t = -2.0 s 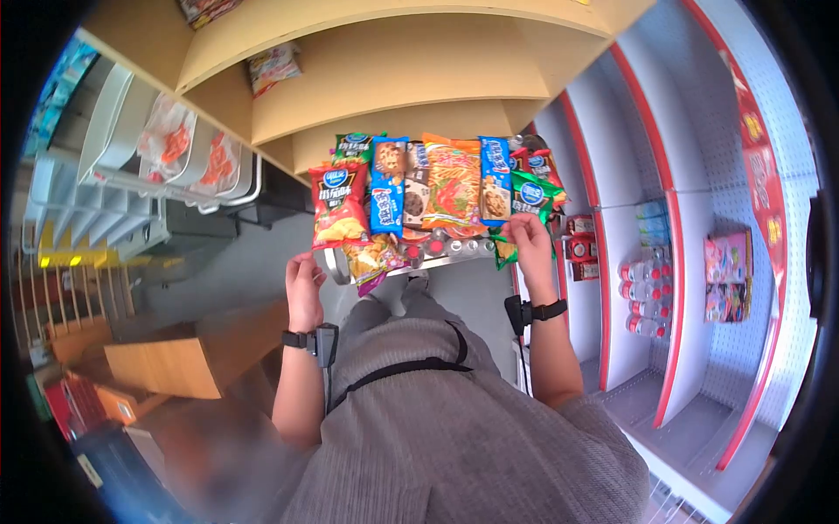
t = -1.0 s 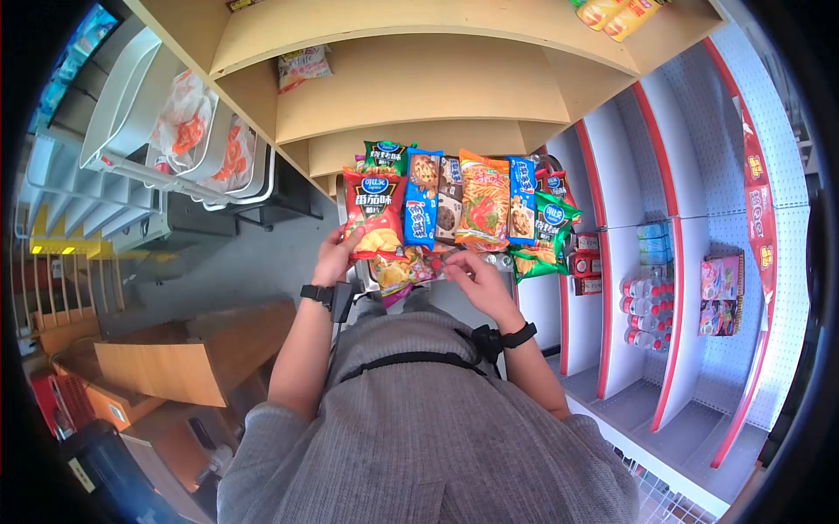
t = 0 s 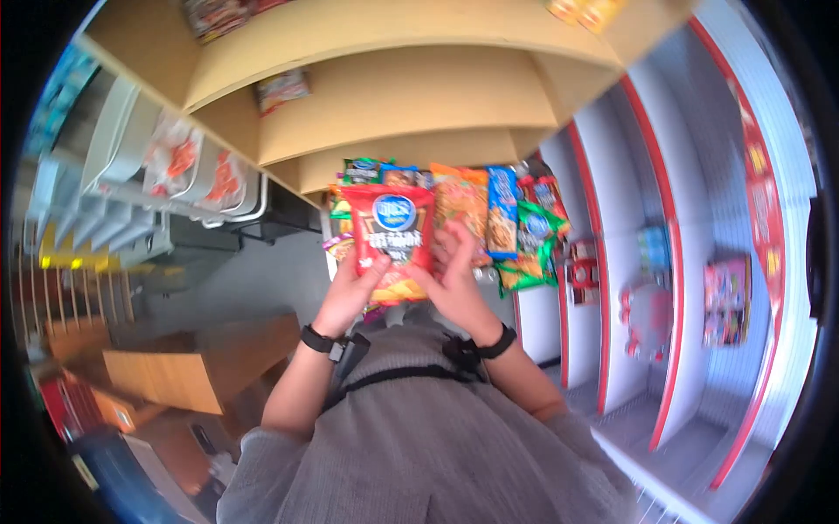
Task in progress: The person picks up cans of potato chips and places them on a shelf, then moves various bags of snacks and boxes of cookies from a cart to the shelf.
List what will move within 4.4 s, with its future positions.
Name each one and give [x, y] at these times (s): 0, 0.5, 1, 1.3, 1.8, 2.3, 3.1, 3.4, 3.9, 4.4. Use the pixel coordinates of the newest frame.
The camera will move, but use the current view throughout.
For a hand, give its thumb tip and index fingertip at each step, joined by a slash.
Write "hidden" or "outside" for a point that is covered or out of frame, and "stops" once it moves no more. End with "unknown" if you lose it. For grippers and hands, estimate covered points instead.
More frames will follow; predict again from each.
red tomato chip bag: [392, 238] [326, 188] [350, 92] [343, 58] [335, 37] [328, 41] [331, 56] stops
left hand: [386, 258]/[383, 242] [273, 267]/[301, 255] [266, 331]/[277, 324] [283, 346]/[290, 341] [299, 356]/[305, 350] [295, 360]/[300, 353] [309, 328]/[319, 324] [365, 331]/[377, 331] [476, 288]/[484, 288] [475, 270]/[481, 273]
right hand: [411, 268]/[446, 219] [337, 220]/[328, 177] [344, 98]/[346, 79] [340, 70]/[342, 58] [334, 45]/[337, 36] [337, 54]/[333, 40] [563, 276]/[559, 269] [600, 313]/[595, 307] [594, 224]/[591, 226] [554, 210]/[564, 208]

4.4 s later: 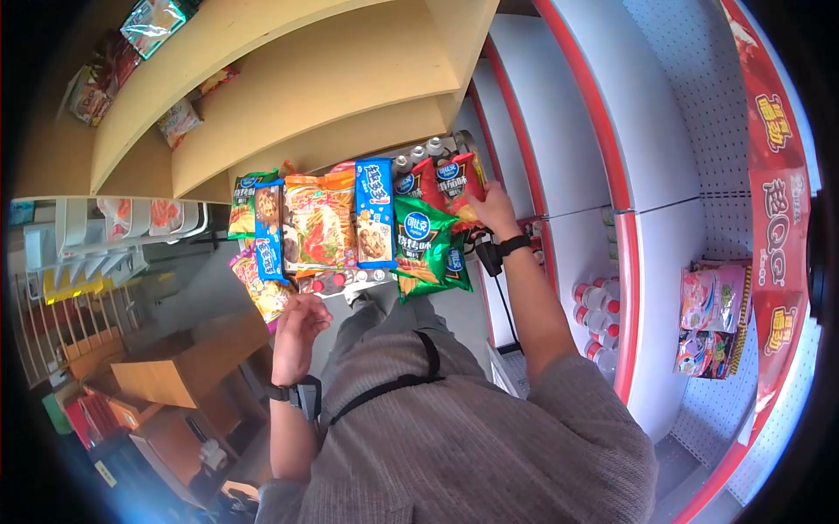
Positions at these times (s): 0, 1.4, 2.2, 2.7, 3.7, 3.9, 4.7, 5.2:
red tomato chip bag: [459, 185] [498, 190] [217, 341] [178, 236] [211, 94] stops
left hand: [303, 303]/[315, 303] [322, 312]/[330, 305] [221, 372]/[218, 330] [189, 341]/[199, 326] [202, 332]/[207, 324] [200, 333]/[205, 325] [207, 334]/[216, 332] [248, 341]/[260, 344]
right hand: [464, 195]/[484, 189] [519, 211]/[535, 187] [230, 379]/[205, 339] [186, 259]/[172, 219] [216, 99]/[207, 68] [216, 103]/[208, 69] [330, 242]/[335, 209] [475, 347]/[490, 332]

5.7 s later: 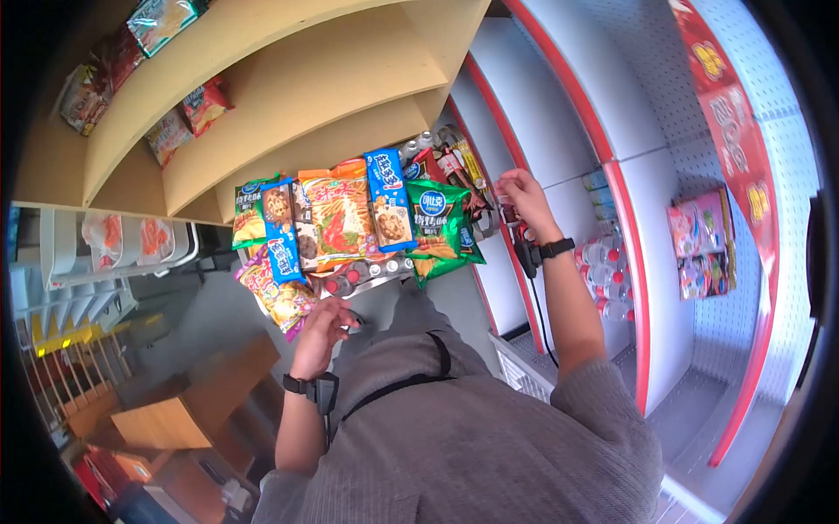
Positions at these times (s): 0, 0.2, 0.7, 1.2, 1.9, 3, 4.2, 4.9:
red tomato chip bag: [421, 168] [421, 168] [423, 168] [447, 147] [461, 139] [438, 198] [201, 183] [200, 128]
left hand: [332, 307]/[346, 305] [362, 299]/[375, 298] [369, 290]/[384, 289] [385, 277]/[398, 281] [365, 289]/[378, 290] [326, 336]/[333, 314] [208, 390]/[216, 380] [215, 377]/[220, 367]
right hand: [504, 181]/[501, 179] [458, 168]/[459, 173] [430, 184]/[435, 185] [450, 159]/[453, 151] [459, 148]/[474, 136] [461, 215]/[470, 171] [216, 199]/[198, 162] [211, 132]/[200, 104]

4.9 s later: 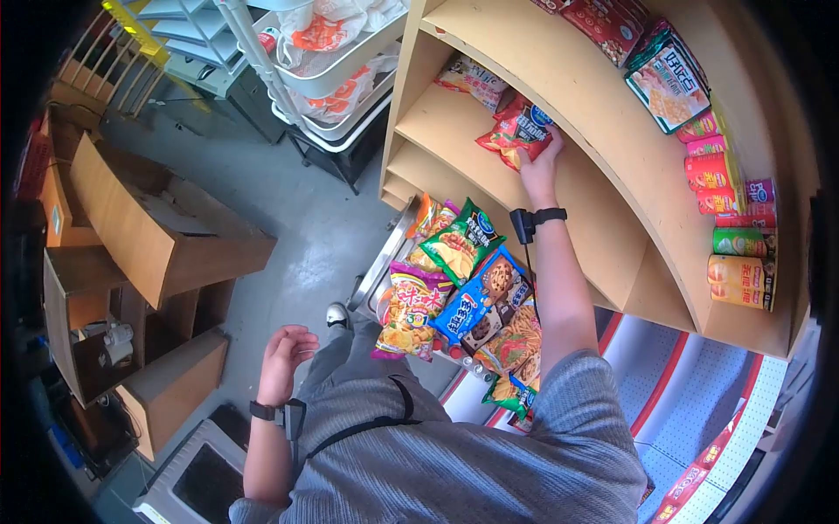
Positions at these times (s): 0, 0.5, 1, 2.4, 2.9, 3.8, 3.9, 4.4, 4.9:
green barbecue chip bag: hidden hidden hidden [550, 367] [564, 377] [477, 467] [452, 465] [366, 443] [559, 275]
left hand: [291, 335]/[304, 330] [289, 338]/[302, 334] [293, 341]/[304, 344] [421, 393]/[428, 392] [437, 397]/[443, 399] [451, 467]/[465, 426] [428, 466]/[444, 425] [361, 437]/[379, 393] [324, 344]/[338, 346]
right hand: [522, 148]/[550, 127] [517, 172]/[558, 151] [524, 368]/[570, 360] [540, 360]/[559, 357] [557, 369]/[566, 360] [503, 432]/[509, 429] [486, 429]/[492, 429] [387, 440]/[401, 408] [570, 273]/[593, 249]

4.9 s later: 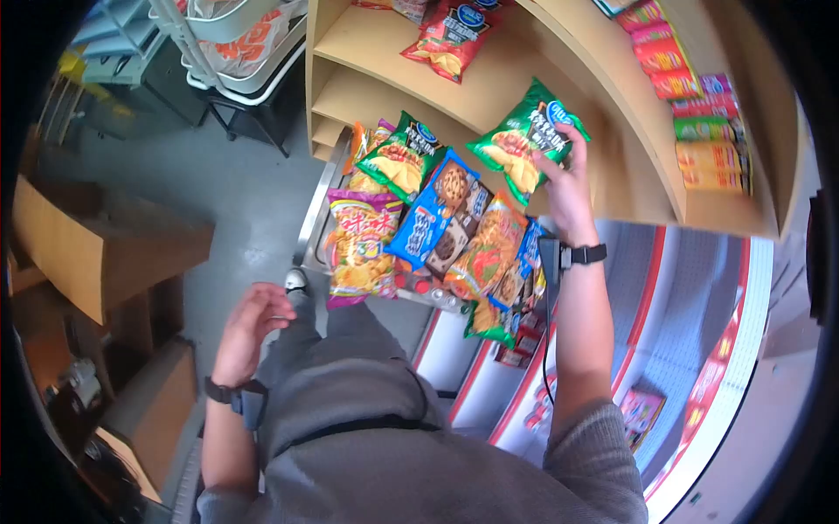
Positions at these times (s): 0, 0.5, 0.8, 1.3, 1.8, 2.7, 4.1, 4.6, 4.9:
green barbecue chip bag: [528, 139] [530, 46] [529, 26] [533, 23] [514, 38] stops
green barbecue chip bag: [493, 322] [493, 322] [493, 322] [493, 322] [493, 322] [493, 322] [544, 350] [499, 362] [441, 343]
left hand: [264, 293]/[282, 294] [283, 286]/[298, 289] [292, 283]/[307, 286] [276, 287]/[291, 288] [240, 298]/[257, 299] [413, 367]/[419, 366] [479, 366]/[480, 367] [471, 379]/[470, 344] [399, 366]/[397, 322]
right hand: [535, 154]/[556, 126] [529, 54]/[545, 41] [522, 36]/[537, 27] [519, 47]/[529, 42] [580, 193]/[580, 190] [520, 358]/[510, 356] [558, 364]/[556, 356] [528, 383]/[542, 359] [443, 388]/[509, 344]

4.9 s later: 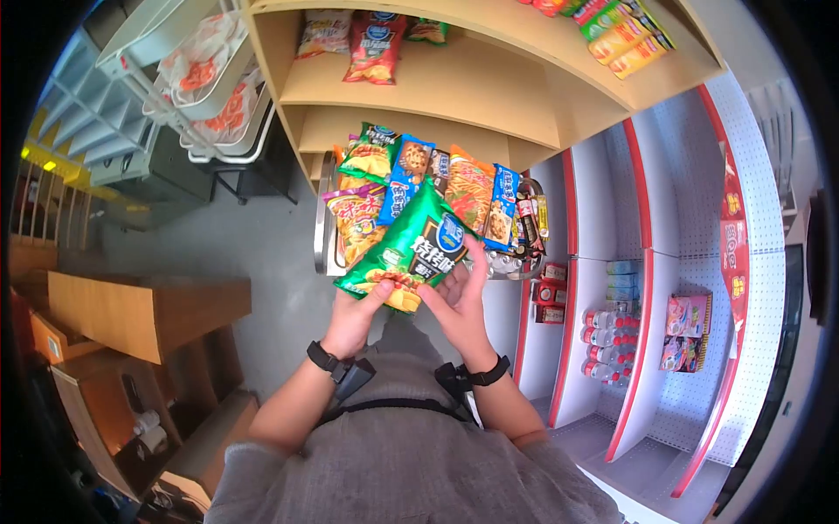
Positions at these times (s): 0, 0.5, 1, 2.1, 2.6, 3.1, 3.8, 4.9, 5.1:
green barbecue chip bag: [410, 249] [427, 135] [441, 57] hidden [421, 40] stops
green barbecue chip bag: [371, 152] [371, 152] [371, 152] [371, 152] [371, 152] [376, 151] [370, 137] [457, 99] [449, 74]
left hand: [386, 280]/[382, 254] [302, 268]/[323, 259] [279, 266]/[294, 263] [276, 266]/[288, 260] [294, 220]/[302, 219] [357, 160]/[345, 164] [348, 153]/[342, 153] [338, 177]/[349, 174] [307, 204]/[317, 206]
right hand: [424, 286]/[469, 236] [446, 164]/[468, 112] [445, 64]/[460, 39] unknown

